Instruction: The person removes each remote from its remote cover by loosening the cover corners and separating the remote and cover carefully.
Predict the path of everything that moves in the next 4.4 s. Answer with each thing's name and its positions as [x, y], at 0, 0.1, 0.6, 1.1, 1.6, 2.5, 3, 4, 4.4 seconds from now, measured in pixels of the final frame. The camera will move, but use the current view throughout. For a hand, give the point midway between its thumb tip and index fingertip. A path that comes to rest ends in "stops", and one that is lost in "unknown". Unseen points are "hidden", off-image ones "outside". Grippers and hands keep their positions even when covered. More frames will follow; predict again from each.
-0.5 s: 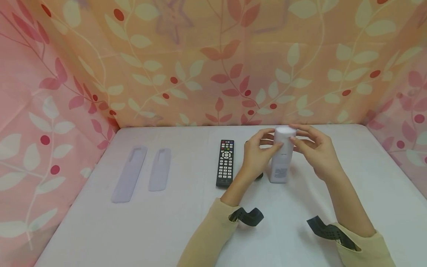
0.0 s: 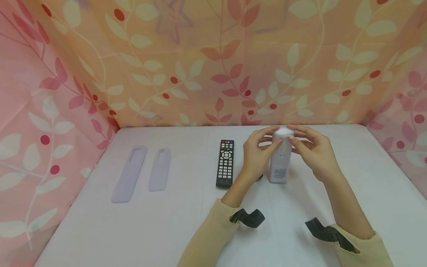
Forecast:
left hand: [281, 133] [281, 133] [280, 133] [276, 133] [275, 131] [271, 130] [274, 131] [278, 135] [279, 135]

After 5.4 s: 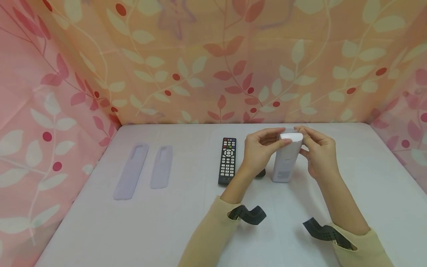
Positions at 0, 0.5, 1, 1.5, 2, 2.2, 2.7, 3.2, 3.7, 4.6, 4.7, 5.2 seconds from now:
left hand: [287, 135] [284, 134] [281, 135] [278, 140] [278, 137] [278, 139] [279, 147] [279, 150] [279, 154] [277, 159] stops
right hand: [297, 127] [298, 127] [299, 131] [298, 135] [298, 140] [298, 139] [295, 145] [291, 150] [291, 153] [289, 158] stops

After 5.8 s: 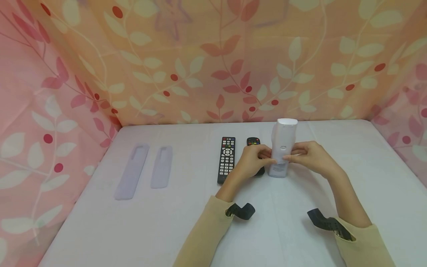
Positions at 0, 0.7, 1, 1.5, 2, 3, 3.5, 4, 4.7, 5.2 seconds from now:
translucent silicone remote cover: [280, 161] [284, 160] [284, 160] [284, 161] [277, 162] [271, 156] [273, 155] [274, 154] [275, 152] [276, 150]
left hand: [275, 158] [279, 154] [279, 154] [279, 155] [275, 153] [269, 147] [268, 147] [263, 151] [253, 153] [250, 149]
right hand: [286, 155] [290, 147] [290, 144] [294, 140] [301, 135] [297, 142] [303, 142] [305, 143] stops

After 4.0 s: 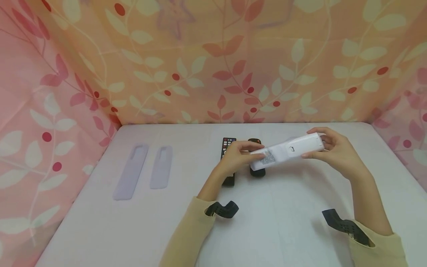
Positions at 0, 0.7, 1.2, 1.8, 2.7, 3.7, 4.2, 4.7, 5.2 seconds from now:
white remote control: [288, 151] [289, 149] [290, 149] [291, 147] [293, 146] [294, 146] [295, 144] [296, 144] [299, 144]
left hand: [265, 152] [254, 154] [252, 150] [251, 148] [250, 149] [251, 149] [249, 149] stops
right hand: [306, 145] [308, 144] [309, 144] [311, 142] [313, 143] [314, 142] [316, 142] [319, 141] [321, 140]

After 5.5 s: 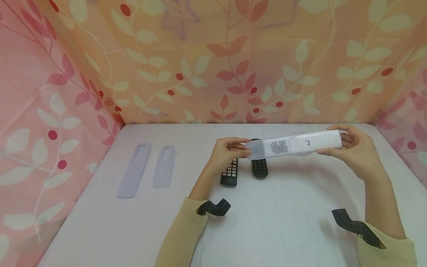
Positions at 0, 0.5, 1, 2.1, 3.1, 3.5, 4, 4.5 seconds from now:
white remote control: [304, 144] [306, 143] [307, 143] [311, 142] [315, 142] [315, 141] [317, 141] [311, 142]
translucent silicone remote cover: [276, 148] [275, 147] [275, 147] [273, 146] [273, 146] [272, 146] [271, 145] [267, 150]
left hand: [249, 147] [248, 146] [248, 146] [244, 145] [242, 145] [241, 144] [240, 144] [247, 149]
right hand: [325, 141] [328, 140] [329, 140] [333, 139] [336, 138] [337, 138] [339, 139] [333, 140]

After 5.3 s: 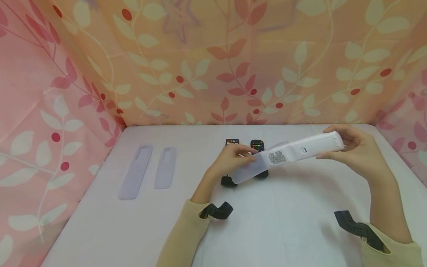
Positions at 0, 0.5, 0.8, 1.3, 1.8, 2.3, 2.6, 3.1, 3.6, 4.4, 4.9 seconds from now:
white remote control: [302, 150] [302, 150] [306, 149] [312, 148] [319, 146] [318, 144] [316, 142] [315, 141] [316, 139] [310, 144] [307, 147]
translucent silicone remote cover: [259, 164] [257, 166] [256, 166] [254, 165] [251, 161] [248, 159] [246, 158] [244, 156] [238, 155] [223, 156] [210, 157]
left hand: [257, 157] [257, 158] [256, 158] [254, 157] [249, 155] [245, 153] [243, 151] [240, 149] [233, 149] [216, 150] [204, 152]
right hand: [323, 145] [322, 145] [327, 144] [335, 143] [343, 143] [341, 138] [340, 136] [334, 139] [331, 139] [326, 142] [322, 149]

